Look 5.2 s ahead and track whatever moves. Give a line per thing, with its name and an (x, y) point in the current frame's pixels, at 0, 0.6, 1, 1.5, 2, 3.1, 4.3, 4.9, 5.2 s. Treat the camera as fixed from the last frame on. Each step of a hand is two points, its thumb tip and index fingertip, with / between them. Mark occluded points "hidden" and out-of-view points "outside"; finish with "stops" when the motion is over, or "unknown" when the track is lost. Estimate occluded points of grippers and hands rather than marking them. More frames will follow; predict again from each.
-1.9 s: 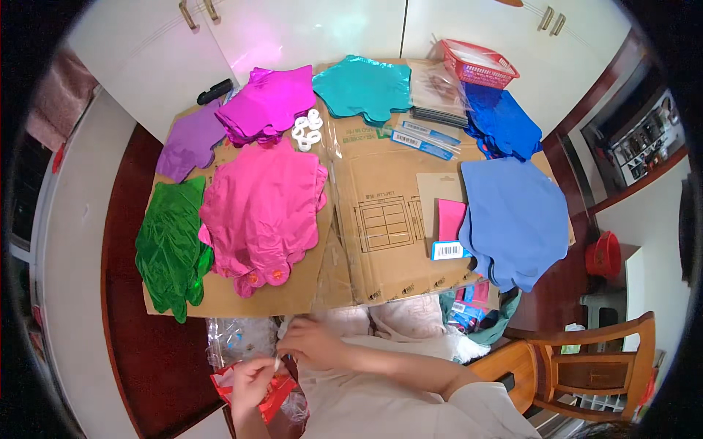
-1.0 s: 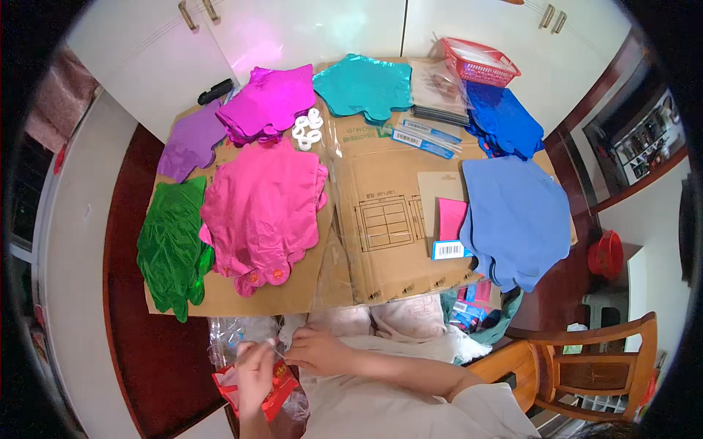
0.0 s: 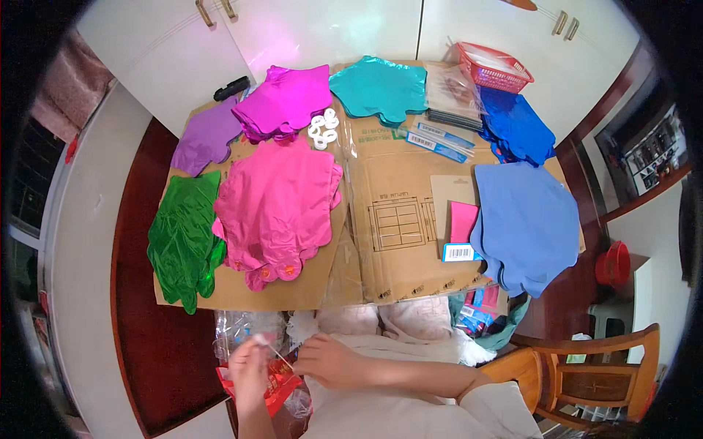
white ribbon coil: (263, 341) (285, 359) (310, 375) (314, 368) (313, 355) (326, 350) (346, 134) (338, 129) (338, 129)
left hand: (266, 348)/(272, 345) (283, 364)/(288, 358) (306, 387)/(310, 384) (303, 373)/(316, 363) (305, 367)/(317, 360) (322, 359)/(328, 350) (290, 342)/(286, 335) (335, 346)/(332, 335) (345, 345)/(343, 336)
right hand: (303, 369)/(297, 364) (314, 390)/(306, 385) (323, 380)/(317, 374) (329, 382)/(321, 373) (332, 386)/(327, 378) (338, 357)/(323, 342) (349, 126)/(354, 126) (375, 336)/(372, 330) (375, 331)/(373, 328)

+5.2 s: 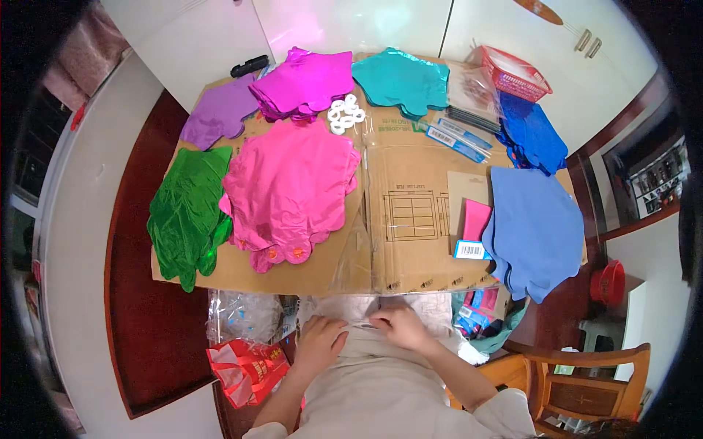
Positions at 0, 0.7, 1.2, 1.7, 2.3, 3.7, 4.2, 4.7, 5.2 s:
white ribbon coil: (358, 326) (379, 318) (364, 315) (406, 385) (392, 343) (344, 349) (325, 355) (317, 357) (286, 327)
left hand: (345, 335)/(344, 325) (327, 417)/(347, 406) (336, 412)/(355, 398) (388, 386)/(394, 368) (212, 315)/(209, 319) (316, 360)/(324, 355) (303, 360)/(308, 357) (306, 360)/(310, 355) (286, 337)/(286, 336)
right hand: (375, 323)/(374, 320) (385, 323)/(386, 318) (368, 317)/(368, 316) (420, 385)/(413, 383) (584, 326)/(581, 324) (372, 340)/(368, 338) (345, 353)/(342, 351) (332, 350)/(325, 345) (307, 353)/(303, 346)

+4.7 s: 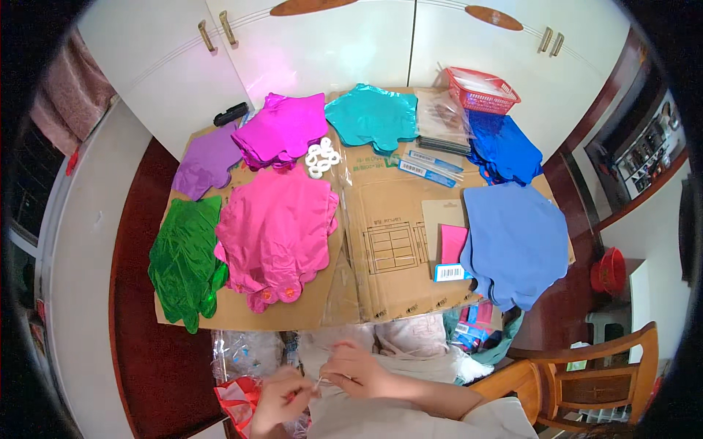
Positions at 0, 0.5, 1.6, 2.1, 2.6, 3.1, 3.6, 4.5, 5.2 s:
white ribbon coil: (316, 385) (286, 361) (295, 372) (217, 356) (101, 381) (169, 362) (339, 395) (357, 362) (346, 374)
left hand: (307, 388)/(310, 384) (286, 369)/(286, 368) (292, 379)/(297, 381) (205, 362)/(208, 353) (75, 386)/(75, 385) (171, 361)/(168, 358) (338, 399)/(339, 396) (347, 373)/(356, 363) (345, 378)/(351, 370)
right hand: (330, 377)/(323, 374) (308, 382)/(304, 377) (308, 374)/(303, 369) (310, 373)/(305, 366) (322, 383)/(311, 378) (536, 337)/(534, 336) (370, 398)/(357, 381) (372, 379)/(365, 373) (363, 369)/(357, 367)

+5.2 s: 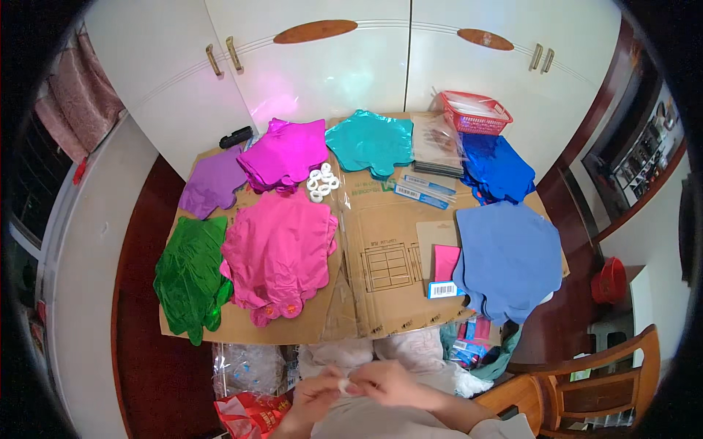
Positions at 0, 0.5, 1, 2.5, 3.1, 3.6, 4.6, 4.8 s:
white ribbon coil: (344, 385) (356, 389) (361, 382) (351, 372) (356, 371) (346, 370) (347, 177) (341, 167)
left hand: (343, 389)/(348, 381) (345, 391)/(356, 384) (348, 387)/(359, 382) (346, 376)/(352, 370) (354, 376)/(355, 368) (350, 377)/(357, 372) (316, 364)/(314, 361) (312, 363)/(311, 359)
right hand: (360, 380)/(354, 379) (365, 373)/(359, 370) (371, 375)/(366, 367) (363, 372)/(354, 364) (363, 373)/(366, 369) (362, 382)/(354, 375) (351, 172)/(356, 172) (344, 162)/(348, 163)

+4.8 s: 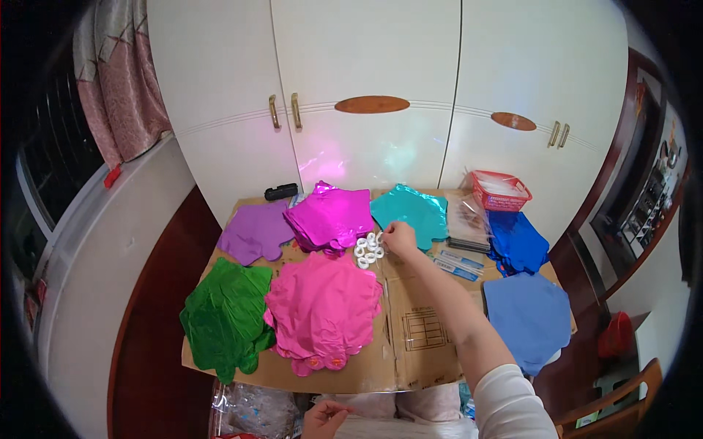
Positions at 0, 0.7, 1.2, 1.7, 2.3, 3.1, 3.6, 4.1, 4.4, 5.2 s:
white ribbon coil: (381, 237) (371, 294) (376, 339) (378, 351) (376, 348) (374, 243) stops
white ribbon length: hidden hidden hidden hidden hidden hidden hidden (383, 417) (385, 418) (414, 413)
left hand: (346, 411)/(346, 408) (368, 378)/(364, 359) (378, 361)/(380, 355) (374, 350)/(368, 332) (371, 346)/(362, 337) (335, 364)/(328, 360) (335, 401)/(331, 394) (371, 423)/(369, 417) (377, 422)/(375, 416) (280, 411)/(278, 412)
right hand: (385, 233)/(388, 234) (380, 288)/(379, 286) (381, 332)/(381, 329) (382, 349)/(376, 341) (383, 348)/(372, 341) (381, 241)/(377, 239) (399, 256)/(389, 245) (395, 418)/(393, 415) (398, 419)/(398, 418) (559, 365)/(556, 369)

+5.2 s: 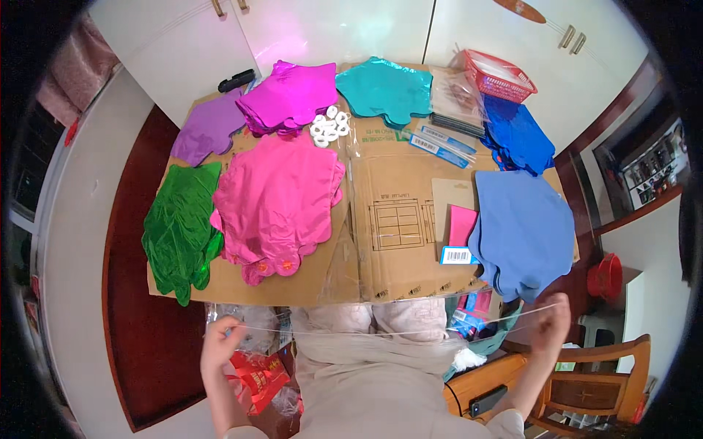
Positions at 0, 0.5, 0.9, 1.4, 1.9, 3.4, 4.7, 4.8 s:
white ribbon length: (384, 334) (517, 334) (543, 345) (486, 340) (438, 354) (368, 362) (300, 342) (305, 369)
left hand: (244, 329)/(242, 331) (226, 335)/(225, 337) (407, 369)/(412, 327) (388, 373)/(393, 375) (244, 344)/(241, 346) (348, 379)/(357, 375) (293, 348)/(297, 349) (292, 360)/(298, 363)
right hand: (560, 300)/(556, 303) (543, 317)/(545, 318) (572, 347)/(568, 355) (574, 304)/(569, 304) (573, 328)/(569, 327) (388, 347)/(383, 347) (318, 364)/(318, 361) (319, 357)/(318, 354)

